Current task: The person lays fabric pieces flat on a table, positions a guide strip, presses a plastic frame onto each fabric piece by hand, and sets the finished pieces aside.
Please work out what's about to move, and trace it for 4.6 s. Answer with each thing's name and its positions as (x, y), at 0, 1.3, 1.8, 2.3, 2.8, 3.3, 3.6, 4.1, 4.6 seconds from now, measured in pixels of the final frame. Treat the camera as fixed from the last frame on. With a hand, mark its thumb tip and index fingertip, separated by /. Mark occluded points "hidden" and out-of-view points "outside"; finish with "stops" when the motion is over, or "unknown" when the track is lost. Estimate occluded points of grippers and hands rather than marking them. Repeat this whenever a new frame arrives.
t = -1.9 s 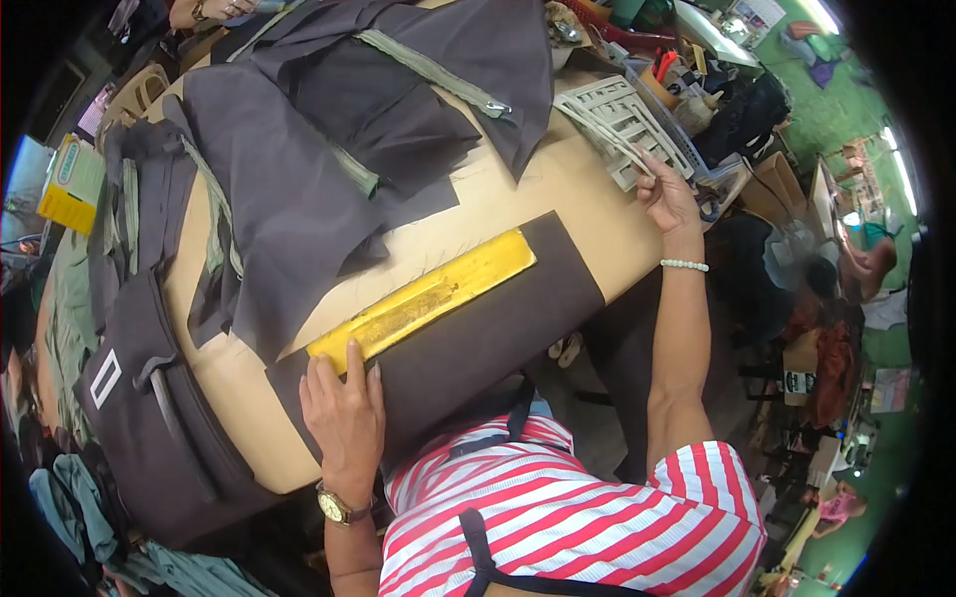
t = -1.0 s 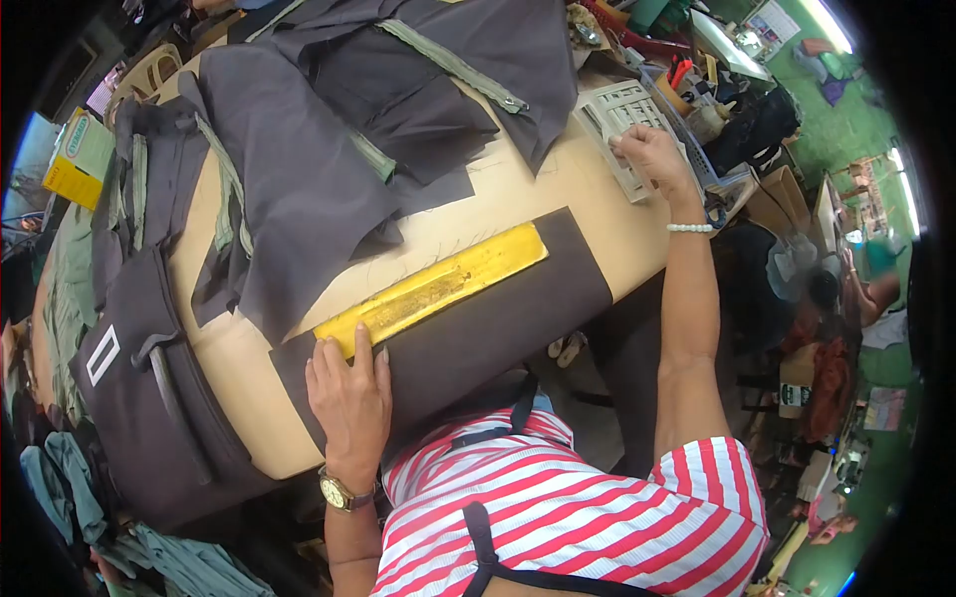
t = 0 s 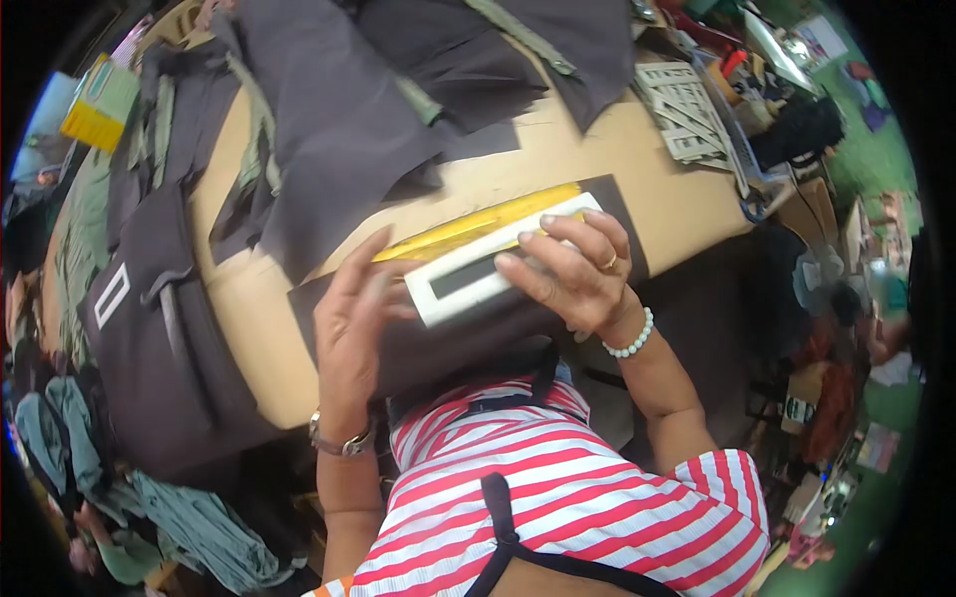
white plastic frame: (500, 263) (479, 286) (480, 285) (481, 282) (477, 285) (488, 278) (475, 283) stops
left hand: (392, 281)/(385, 234) (406, 314)/(377, 253) (408, 316)/(379, 254) (408, 315)/(381, 253) (413, 327)/(418, 292) (413, 353)/(423, 314) (409, 352)/(426, 315) (407, 363)/(418, 321) (407, 356)/(405, 330)
right hand: (522, 267)/(506, 258) (544, 255)/(554, 223) (553, 258)/(568, 227) (553, 255)/(571, 224) (554, 269)/(549, 245) (409, 382)/(424, 287) (479, 330)/(529, 240) (456, 366)/(473, 302) (468, 268)/(469, 205)

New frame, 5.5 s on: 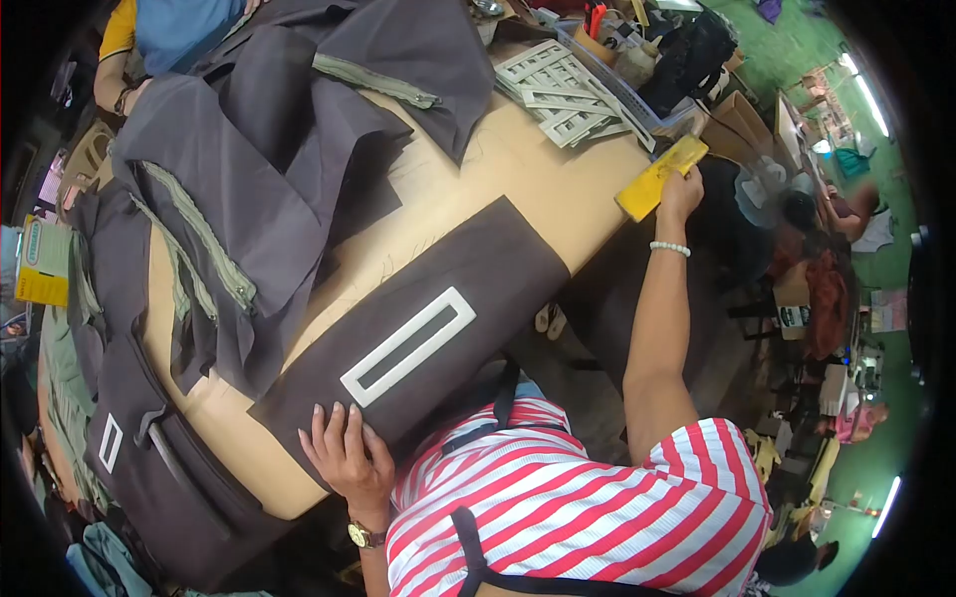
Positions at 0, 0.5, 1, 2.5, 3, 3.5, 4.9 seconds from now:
yellow guide strip: (660, 178) (631, 158) stops
white plastic frame: (408, 346) (408, 346) (352, 410) (107, 433) stops
dark fabric piece: (423, 354) (422, 362) (413, 378) (179, 494) (190, 496) (166, 494) (166, 494)
dark fabric piece: (609, 321) (609, 321) hidden hidden hidden hidden (666, 324)
dark hammer: (175, 467) (175, 467) (175, 467) hidden (163, 434) (157, 430) (175, 467)
left hand: (361, 428)/(352, 410) (353, 432)/(329, 410) (271, 514)/(269, 516) (95, 419)/(81, 425) (116, 408)/(104, 416) (116, 407)/(102, 418) (108, 416)/(105, 407)
right hand: (673, 166)/(679, 156) (646, 148)/(655, 146) (507, 283)/(502, 259) (141, 385)/(126, 348) (189, 465)/(149, 489) (159, 447)/(126, 455) (599, 247)/(606, 239)

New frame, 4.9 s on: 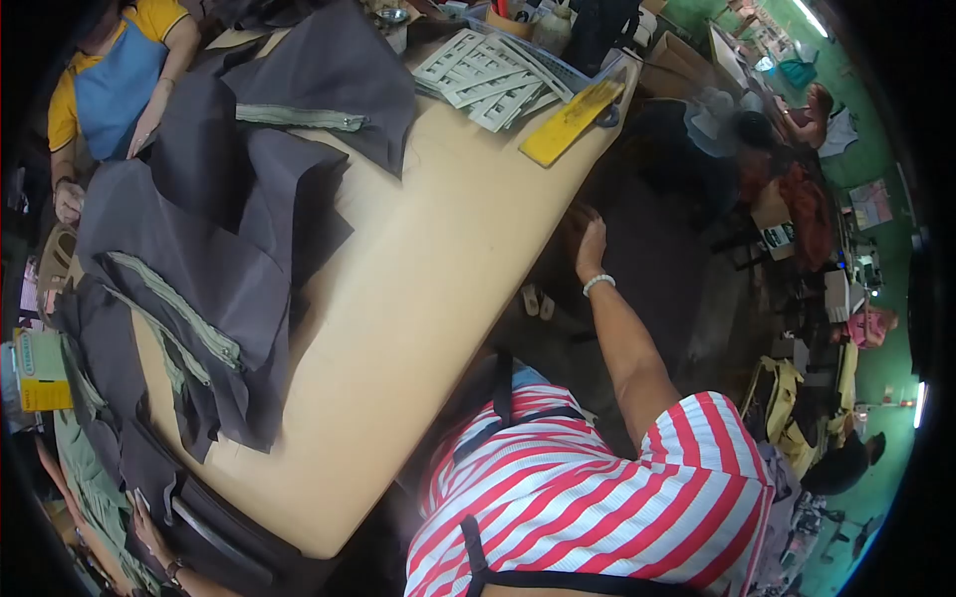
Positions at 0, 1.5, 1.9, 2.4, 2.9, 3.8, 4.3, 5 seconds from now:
yellow guide strip: (571, 122) (571, 122) (571, 122) (571, 121) (600, 141) (382, 340) (359, 361) (361, 358)
dark fabric piece: (650, 276) (386, 352) (394, 388) (408, 375) stops
left hand: (137, 501)/(133, 494) (342, 482)/(278, 488) (354, 515)/(299, 528) (447, 397)/(392, 361) (449, 398)/(393, 360) (414, 427)/(405, 421) (350, 458)/(303, 459) (351, 456)/(317, 457)
right hand: (561, 219)/(567, 209) (439, 328)/(447, 272) (441, 316)/(430, 265) (543, 133)/(592, 118) (584, 174)/(587, 182) (428, 284)/(427, 231) (438, 267)/(433, 234) (431, 276)/(424, 266)

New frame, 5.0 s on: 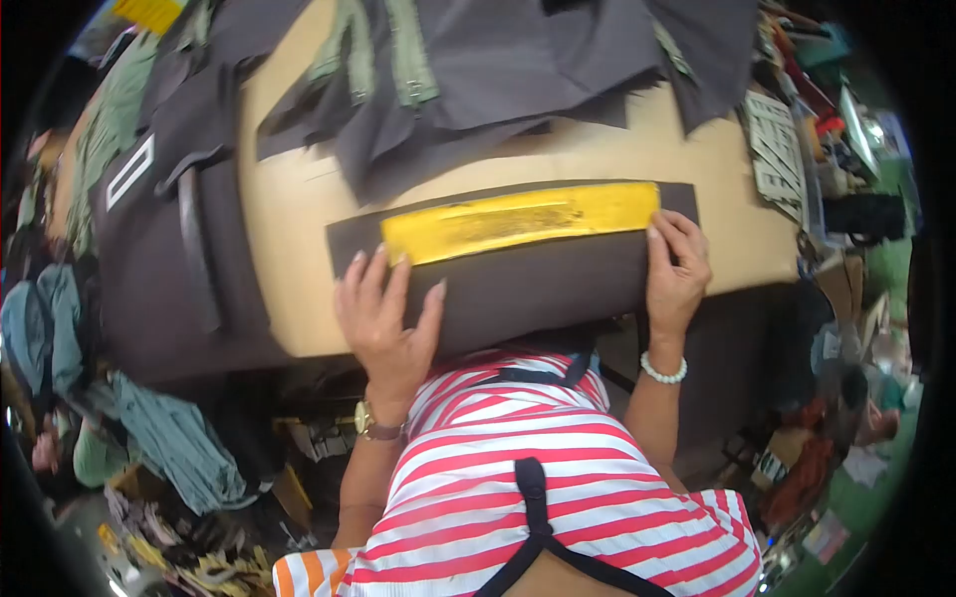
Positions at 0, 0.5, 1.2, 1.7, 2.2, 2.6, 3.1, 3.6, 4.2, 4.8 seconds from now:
white plastic frame: hidden hidden hidden hidden hidden hidden hidden (790, 209) (698, 156) (535, 263)
left hand: (435, 290)/(405, 259) (437, 287)/(404, 250) (426, 291)/(403, 249) (427, 292)/(405, 252) (434, 292)/(404, 255) (444, 279)/(446, 228) (448, 277)/(446, 228) (453, 278)/(445, 230) (446, 253)/(447, 230) (440, 270)/(436, 224)
right hand: (654, 229)/(658, 217) (654, 227)/(658, 213) (655, 229)/(660, 217) (657, 228)/(660, 214) (654, 227)/(657, 213) (684, 205)/(683, 207) (795, 183)/(794, 179) (802, 224)/(806, 221) (777, 213)/(795, 175) (613, 245)/(627, 202)

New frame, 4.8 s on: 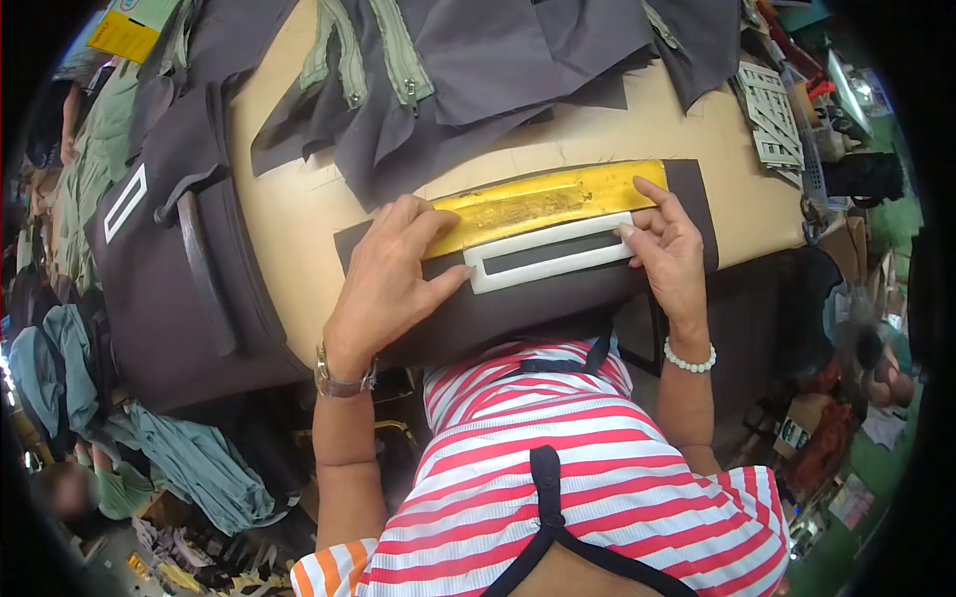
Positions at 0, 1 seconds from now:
left hand: (455, 269)/(446, 222) (462, 279)/(473, 240)
right hand: (624, 227)/(633, 184) (620, 246)/(626, 228)

